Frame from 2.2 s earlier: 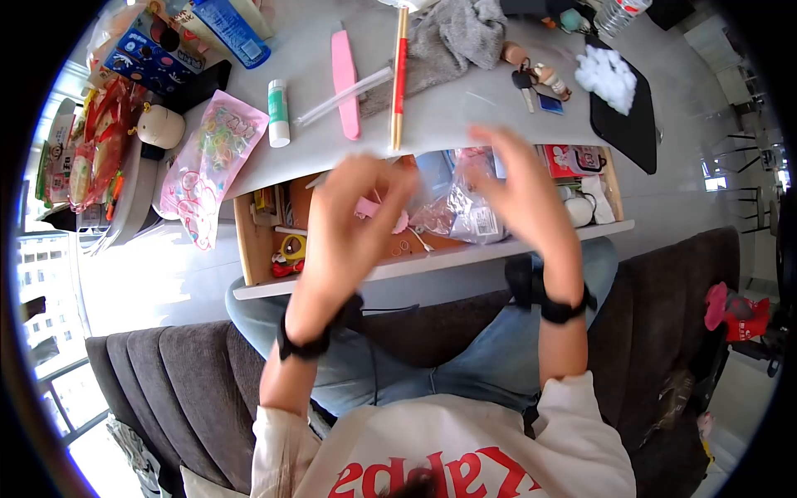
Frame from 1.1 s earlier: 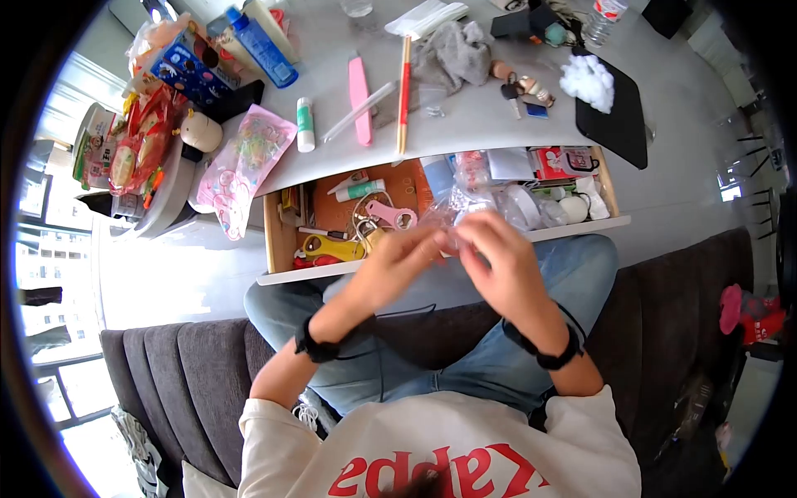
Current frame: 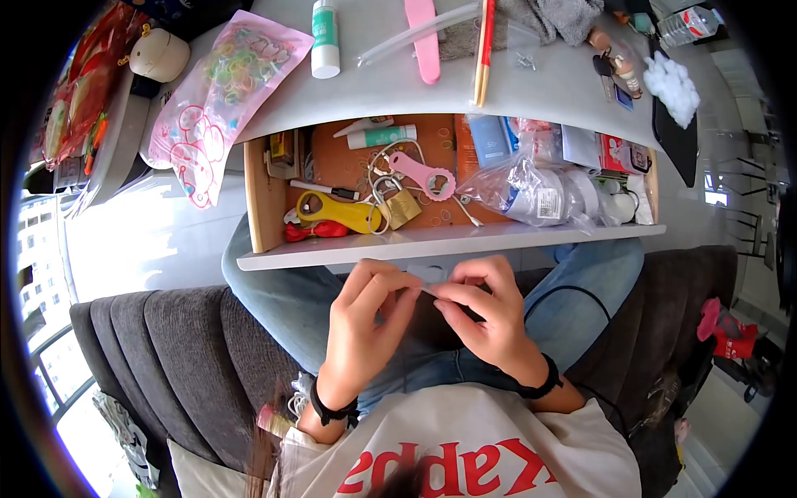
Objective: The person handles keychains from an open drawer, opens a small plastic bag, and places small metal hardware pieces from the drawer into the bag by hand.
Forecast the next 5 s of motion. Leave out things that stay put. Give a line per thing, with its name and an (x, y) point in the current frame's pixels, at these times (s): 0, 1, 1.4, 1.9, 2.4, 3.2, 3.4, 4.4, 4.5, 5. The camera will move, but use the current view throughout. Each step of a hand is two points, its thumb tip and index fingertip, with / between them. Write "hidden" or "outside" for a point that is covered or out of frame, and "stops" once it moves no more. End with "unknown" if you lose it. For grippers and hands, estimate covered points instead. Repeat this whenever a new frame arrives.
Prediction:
small clear zip bag: (423, 281) (450, 290) (453, 285) (455, 305) (457, 328) (454, 330) (454, 328) hidden hidden (338, 315)
left hand: (411, 294)/(413, 282) (443, 303)/(448, 256) (444, 300)/(451, 252) (447, 312)/(468, 273) (452, 356)/(431, 344) (440, 356)/(433, 355) (432, 344)/(420, 352) (419, 311)/(411, 290) (396, 323)/(387, 303) (361, 336)/(308, 305)
right hand: (444, 299)/(443, 287) (456, 292)/(450, 286) (456, 287)/(442, 275) (458, 298)/(459, 294) (473, 339)/(483, 337) (457, 355)/(460, 353) (450, 347)/(456, 346) (430, 293)/(429, 289) (408, 294)/(411, 295) (368, 349)/(350, 331)

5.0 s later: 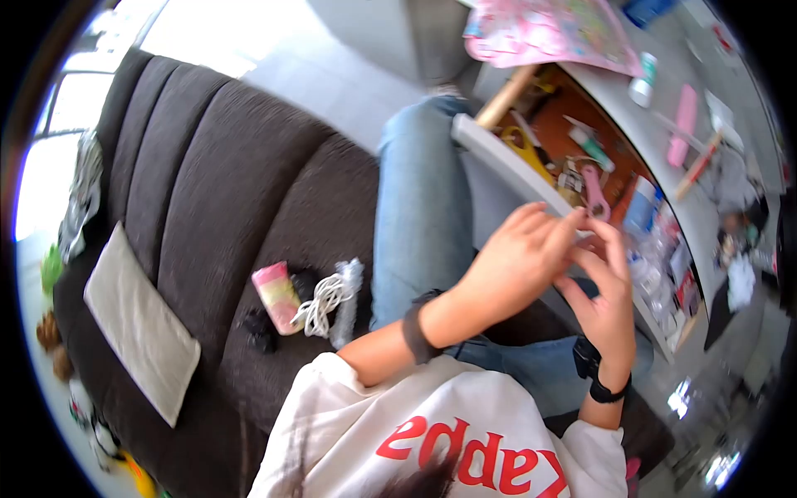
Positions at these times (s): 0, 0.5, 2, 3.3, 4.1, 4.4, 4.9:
small clear zip bag: (580, 233) (581, 223) (581, 198) (573, 193) (615, 177) (622, 180) (627, 183)
left hand: (561, 262)/(582, 207) (588, 234)/(594, 192) (576, 208)/(584, 184) (580, 205)/(586, 182) (612, 187)/(634, 137) (622, 193)/(640, 130) (623, 190)/(644, 135)
right hand: (563, 276)/(569, 252) (622, 228)/(622, 217) (612, 166)/(612, 163) (620, 175)/(612, 166) (643, 180)/(631, 169) (652, 183)/(640, 162) (649, 179)/(638, 166)

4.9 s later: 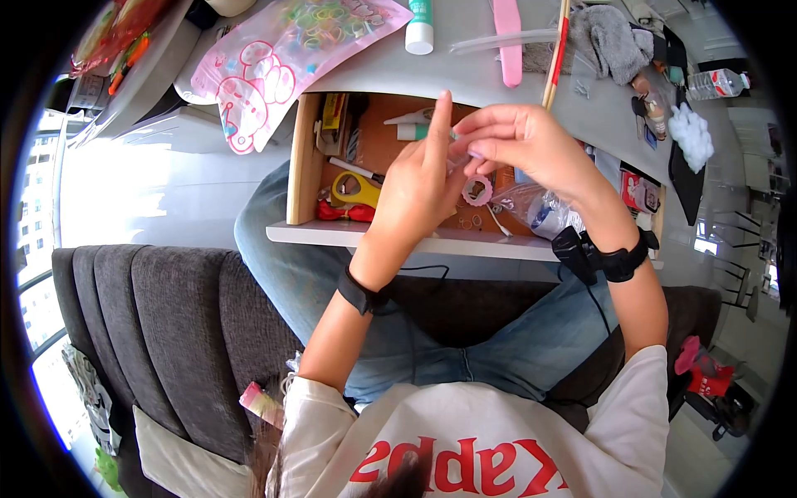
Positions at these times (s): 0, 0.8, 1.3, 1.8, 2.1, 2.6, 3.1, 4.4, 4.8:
small clear zip bag: (456, 162) (421, 152) (419, 155) (421, 157) (421, 157) (400, 154) (376, 151) (344, 154) (351, 156)
pink bottle opener: (473, 184) (473, 184) (473, 184) (473, 184) (473, 184) (461, 171) (468, 154) hidden hidden
left hand: (462, 167)/(440, 94) (436, 155)/(404, 94) (437, 153)/(401, 94) (439, 159)/(405, 96) (438, 159)/(404, 97) (426, 147)/(389, 94) (408, 142)/(366, 96) (372, 140)/(333, 105) (379, 142)/(342, 106)
right hand: (475, 142)/(458, 134) (484, 175)/(476, 165) (481, 206)/(479, 203) (497, 197)/(494, 199) (490, 175)/(481, 181) (476, 194)/(480, 168) (481, 149)/(476, 146) (429, 143)/(424, 142) (425, 147)/(426, 145)

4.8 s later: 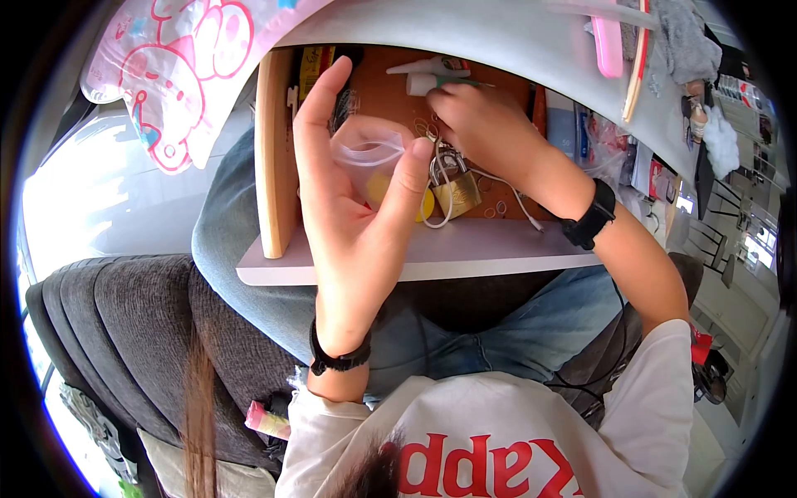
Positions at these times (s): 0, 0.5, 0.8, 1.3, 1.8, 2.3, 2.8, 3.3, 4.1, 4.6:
pink bottle opener: hidden hidden hidden hidden (491, 129) (491, 129) (491, 129) (491, 129) (478, 112) (489, 122)
green and white glue stick: (432, 85) (432, 85) (440, 71) (437, 66) (450, 86) stops
left hand: (422, 141)/(345, 69) (420, 145)/(352, 68) (420, 147)/(348, 69) (424, 149)/(352, 70) (418, 147)/(354, 75) (422, 151)/(365, 74) (428, 160)/(367, 72) (433, 160)/(366, 70) (426, 155)/(365, 80) (428, 155)/(364, 79)
right hand: (446, 120)/(449, 117) (454, 128)/(456, 115) (463, 110)/(448, 96) (455, 103)/(448, 92) (498, 81)/(492, 107) (500, 157)/(496, 145) (499, 152)/(496, 141) (494, 150)/(499, 145) (469, 117)/(472, 109) (479, 127)/(480, 116)

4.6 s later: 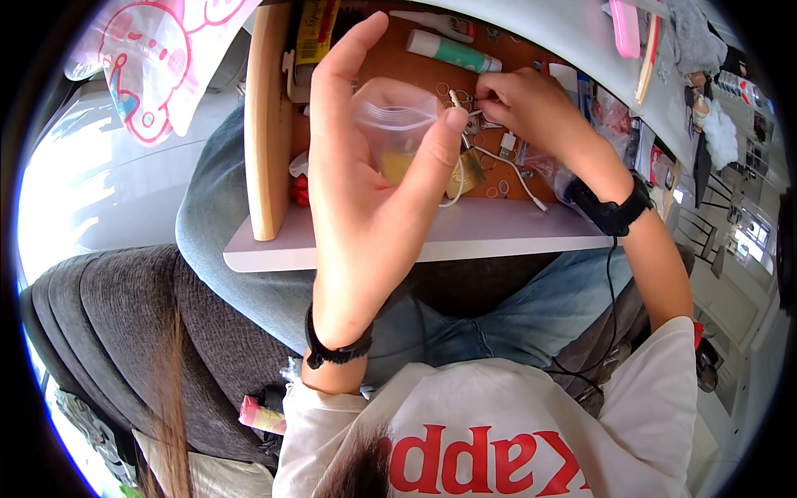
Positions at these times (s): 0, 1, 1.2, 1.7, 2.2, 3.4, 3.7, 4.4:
small clear zip bag: (396, 132) (400, 132) (400, 134) (399, 133) (391, 131) (400, 137) (400, 137) (342, 134)
pink bottle opener: (493, 96) (509, 112) stops
small metal screw: hidden hidden hidden (493, 104) (696, 128) hidden hidden hidden
left hand: (445, 120)/(375, 35) (449, 126)/(386, 33) (457, 126)/(388, 31) (454, 122)/(390, 29) (456, 121)/(385, 33) (456, 131)/(385, 32) (458, 130)/(386, 32) (401, 108)/(329, 32)
right hand: (484, 103)/(485, 91) (510, 79)/(515, 106) (490, 111)/(495, 103) (490, 118)/(495, 111) (694, 137)/(696, 134) (490, 121)/(486, 108) (488, 119)/(475, 109) (521, 84)/(523, 128)

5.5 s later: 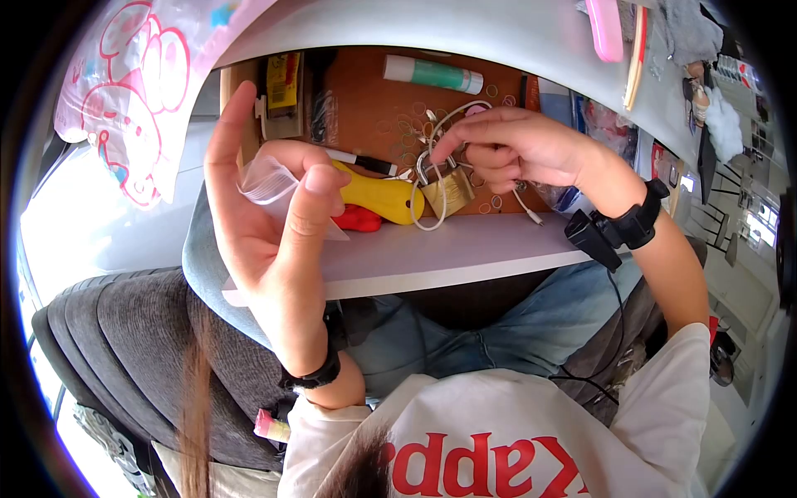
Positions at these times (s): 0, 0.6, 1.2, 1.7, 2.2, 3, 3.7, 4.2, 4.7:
small clear zip bag: (276, 194) (267, 193) (237, 206) (237, 207) (235, 208) (239, 207) (248, 203) (252, 199) (251, 207)
yellow bottle opener: (376, 195) (376, 195) (354, 136) (376, 157) stops
small red scissors: (355, 219) (355, 219) (349, 176) (349, 173) (344, 168) stops
white marker with black cap: (356, 161) (356, 161) (330, 121) (350, 112) stops
small metal screw: hidden hidden (411, 208) hidden hidden (564, 179) hidden hidden hidden
left hand: (319, 161)/(254, 97) (309, 170)/(252, 102) (268, 187)/(217, 111) (261, 191)/(216, 115) (260, 187)/(214, 113) (271, 174)/(217, 109) (278, 178)/(229, 107) (299, 175)/(228, 105) (299, 182)/(228, 107)
right hand: (462, 132)/(445, 164) (458, 176)/(441, 142) (399, 159)/(390, 134) (402, 200)/(402, 194) (389, 215)/(394, 211) (568, 169)/(574, 183) (675, 94)/(678, 98) (508, 213)/(504, 208) (426, 214)/(423, 206)

